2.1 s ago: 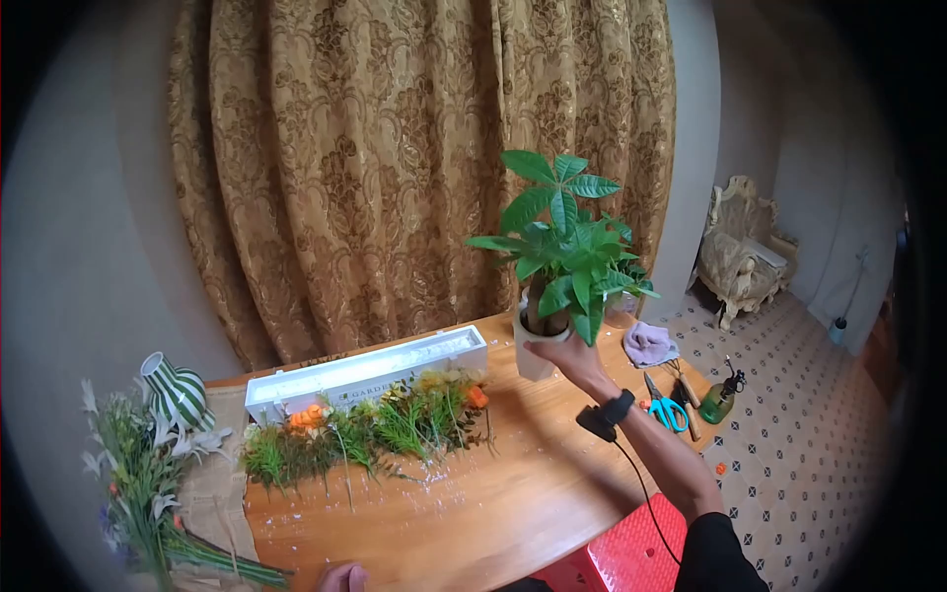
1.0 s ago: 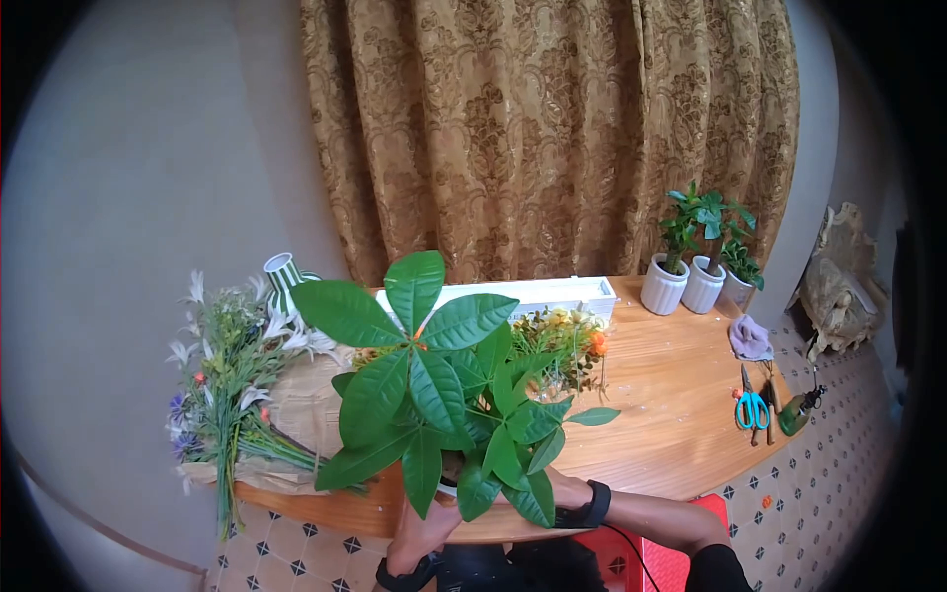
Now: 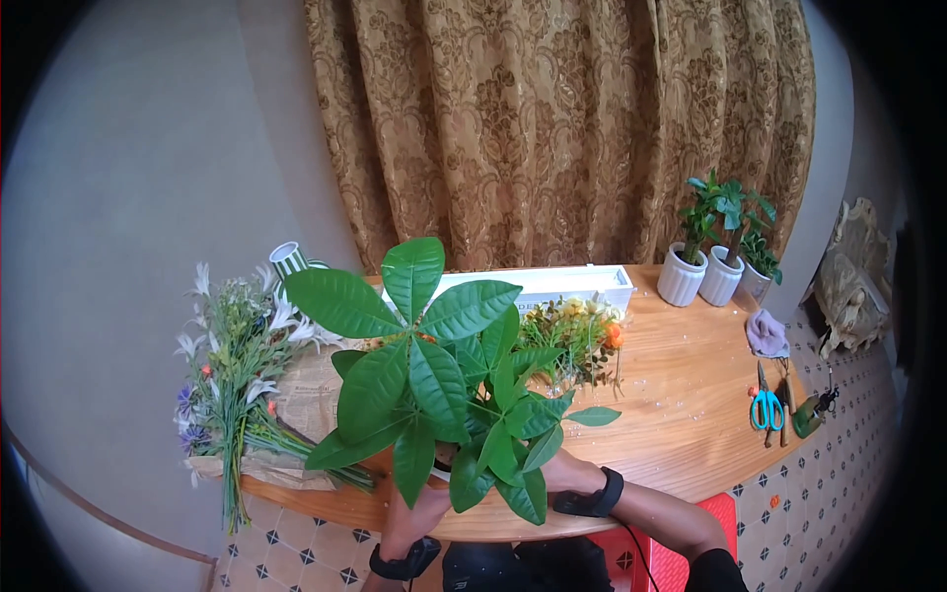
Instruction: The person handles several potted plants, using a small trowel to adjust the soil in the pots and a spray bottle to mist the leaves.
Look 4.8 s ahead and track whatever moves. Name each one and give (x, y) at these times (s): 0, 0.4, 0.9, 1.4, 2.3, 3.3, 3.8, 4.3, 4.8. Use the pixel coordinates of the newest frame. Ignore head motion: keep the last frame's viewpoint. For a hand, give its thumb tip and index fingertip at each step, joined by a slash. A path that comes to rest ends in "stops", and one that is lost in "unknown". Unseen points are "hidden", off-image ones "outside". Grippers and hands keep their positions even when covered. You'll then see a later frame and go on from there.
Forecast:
large money tree in white pot: (447, 414) (456, 409) (459, 417) (447, 414) (422, 420) (416, 438) (423, 428) (428, 413) (427, 407)
left hand: (480, 488)/(436, 429) (490, 474)/(447, 436) (485, 467)/(450, 443) (471, 478)/(426, 436) (431, 460)/(420, 434) (414, 458)/(401, 435) (435, 456)/(421, 437) (455, 485)/(445, 471) (458, 481)/(447, 466)
right hand: (483, 484)/(473, 435) (492, 479)/(474, 432) (502, 467)/(481, 429) (497, 480)/(483, 445) (493, 497)/(501, 462) (482, 506)/(495, 487) (506, 480)/(498, 470) (498, 461)/(503, 442) (493, 444)/(474, 425)

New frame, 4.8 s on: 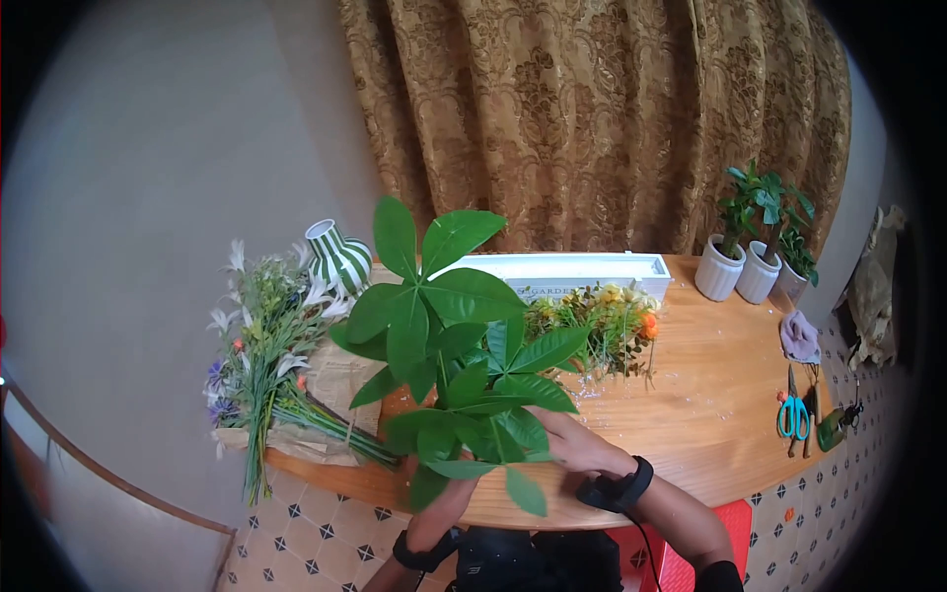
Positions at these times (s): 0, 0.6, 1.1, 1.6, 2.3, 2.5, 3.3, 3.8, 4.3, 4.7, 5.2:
large money tree in white pot: (456, 388) (461, 392) (452, 388) (420, 389) (431, 380) (433, 379) (399, 380) (381, 387) stops
left hand: (482, 464)/(472, 449) (488, 454)/(473, 426) (469, 452)/(452, 432) (437, 467)/(436, 444) (461, 442)/(447, 427) (462, 432)/(444, 417) (472, 440)/(429, 415) (464, 473)/(422, 434) (454, 467)/(420, 439) (453, 469)/(418, 446) (452, 473)/(421, 449)
right hand: (519, 429)/(502, 408) (552, 431)/(527, 413) (509, 431)/(493, 408) (486, 435)/(480, 398) (498, 415)/(477, 398) (494, 420)/(479, 405) (518, 400)/(499, 386) (729, 289)/(738, 281) (714, 261)/(740, 240) stops

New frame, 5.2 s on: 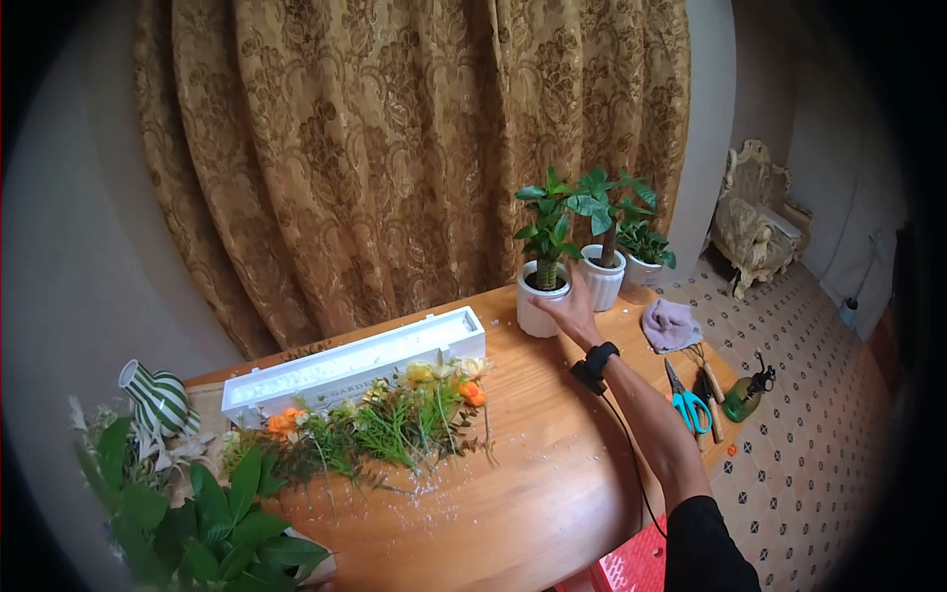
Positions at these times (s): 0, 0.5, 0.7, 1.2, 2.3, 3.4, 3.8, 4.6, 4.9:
large money tree in white pot: (225, 536) (241, 526) (243, 531) (262, 522) (252, 519) (243, 511) (242, 513) (281, 518) (291, 514)
dracaena in ribbed white pot: (545, 272) (571, 346) (530, 464) (420, 531) (385, 528) (382, 521) stops
left hand: outside/(292, 576) (334, 581)/(304, 559) (324, 577)/(314, 566) (324, 581)/(314, 566) (323, 581)/(316, 570) (319, 575)/(301, 562) (322, 578)/(300, 560) (340, 581)/(326, 564) (351, 583)/(340, 566)
right hand: (532, 300)/(562, 257) (554, 398)/(583, 313) (522, 513)/(542, 426) (423, 583)/(427, 525) (393, 583)/(405, 523) (392, 571)/(393, 514) (387, 570)/(390, 516) (392, 571)/(389, 508) (389, 578)/(388, 513)

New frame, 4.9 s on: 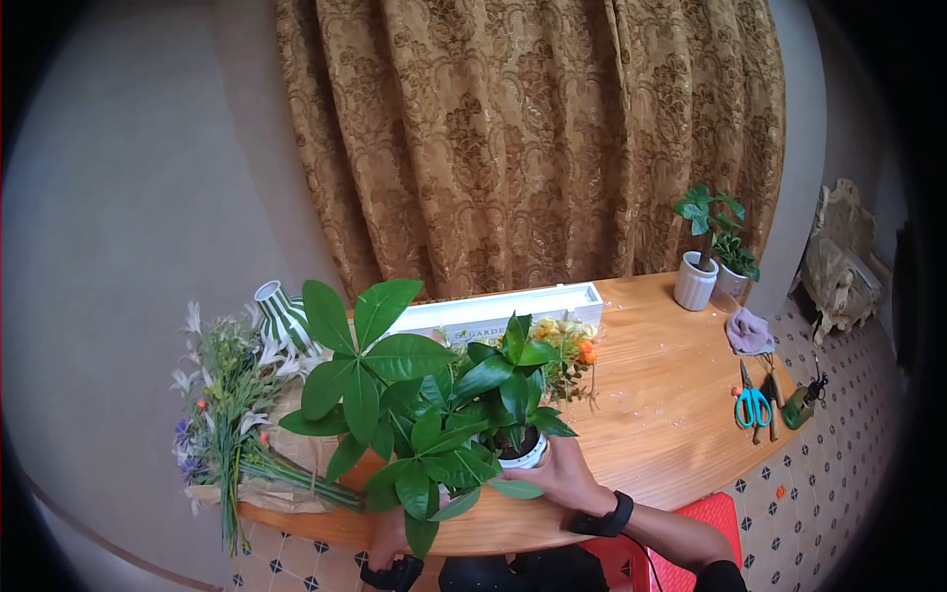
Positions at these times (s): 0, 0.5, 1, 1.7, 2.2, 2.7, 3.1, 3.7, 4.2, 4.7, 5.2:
large money tree in white pot: (407, 429) (408, 430) (410, 431) (409, 432) (409, 429) (367, 427) (353, 421) (351, 418) (352, 424) (335, 430) (310, 430)
left hand: (441, 502)/(434, 487) (451, 503)/(441, 490) (452, 503)/(442, 487) (447, 503)/(442, 489) (451, 506)/(443, 488) (425, 491)/(415, 477) (414, 488)/(397, 469) (413, 489)/(395, 470) (425, 494)/(396, 466) (417, 488)/(388, 469) (433, 445)/(408, 432)
right hand: (500, 479)/(513, 422) (501, 480)/(514, 419) (500, 479)/(515, 420) (497, 477)/(514, 417) (498, 478)/(512, 424) (498, 477)/(515, 417) (499, 478)/(509, 414) (504, 465)/(519, 412) (531, 475)/(555, 387) (686, 301)/(712, 281) (683, 273)/(716, 255)

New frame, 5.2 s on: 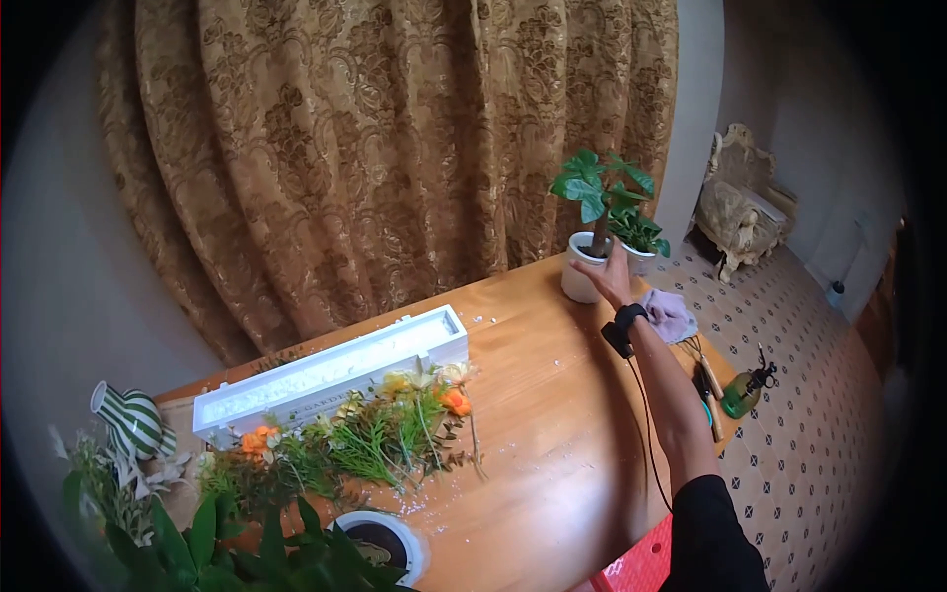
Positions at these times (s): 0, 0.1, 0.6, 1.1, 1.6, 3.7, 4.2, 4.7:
large money tree in white pot: (185, 562) (183, 561) (191, 580) (198, 578) (201, 574) hidden hidden (187, 563)
small money tree in ribbed white pot: (595, 241) (595, 241) (587, 276) (534, 503) (541, 492) (527, 492) stops
small round-leaved plant in white pot: (638, 247) (638, 247) (638, 247) (638, 247) (638, 247) hidden hidden (626, 294)
left hand: (311, 546)/(281, 533) (310, 544)/(281, 531) (303, 580)/(277, 570) outside/(274, 583) outside/(263, 576) unknown
right hand: (572, 263)/(613, 233) (574, 258)/(612, 234) (569, 313)/(589, 267) (509, 558)/(530, 483) (509, 551)/(546, 466) unknown

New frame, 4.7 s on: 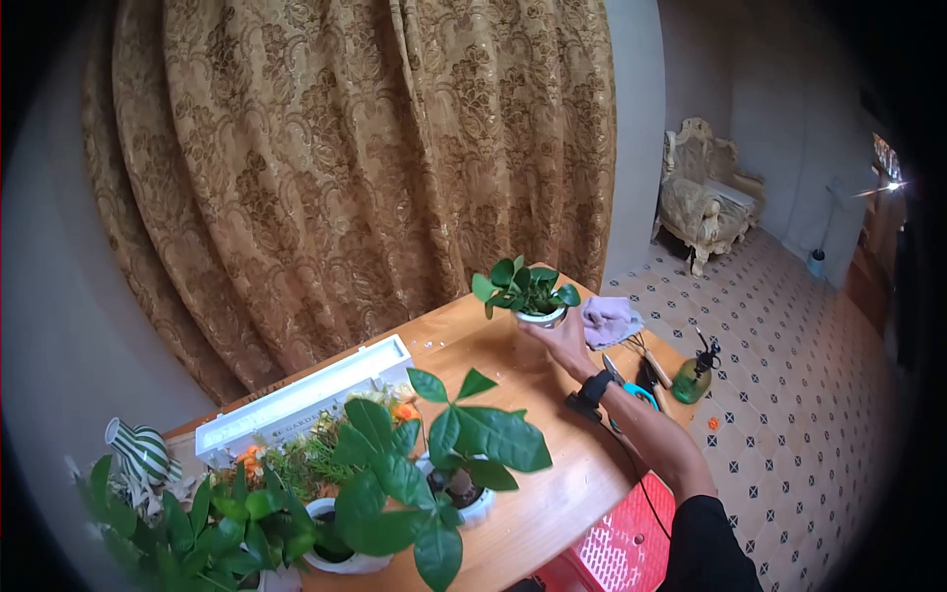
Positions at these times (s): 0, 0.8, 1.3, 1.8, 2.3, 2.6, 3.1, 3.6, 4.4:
large money tree in white pot: (189, 548) (205, 551) (204, 558) (211, 556) (191, 558) stops
small round-leaved plant in white pot: (536, 305) (577, 428) (561, 432) stops
left hand: outside/(262, 589) outside/(255, 572) (290, 591)/(269, 578) outside/(282, 584) outside outside (173, 579)/(162, 573) (165, 585)/(148, 574) (170, 581)/(154, 572)
right hand: (524, 333)/(544, 305) (554, 447)/(582, 411) (557, 457)/(597, 411) (499, 546)/(501, 545) outside outside outside stops

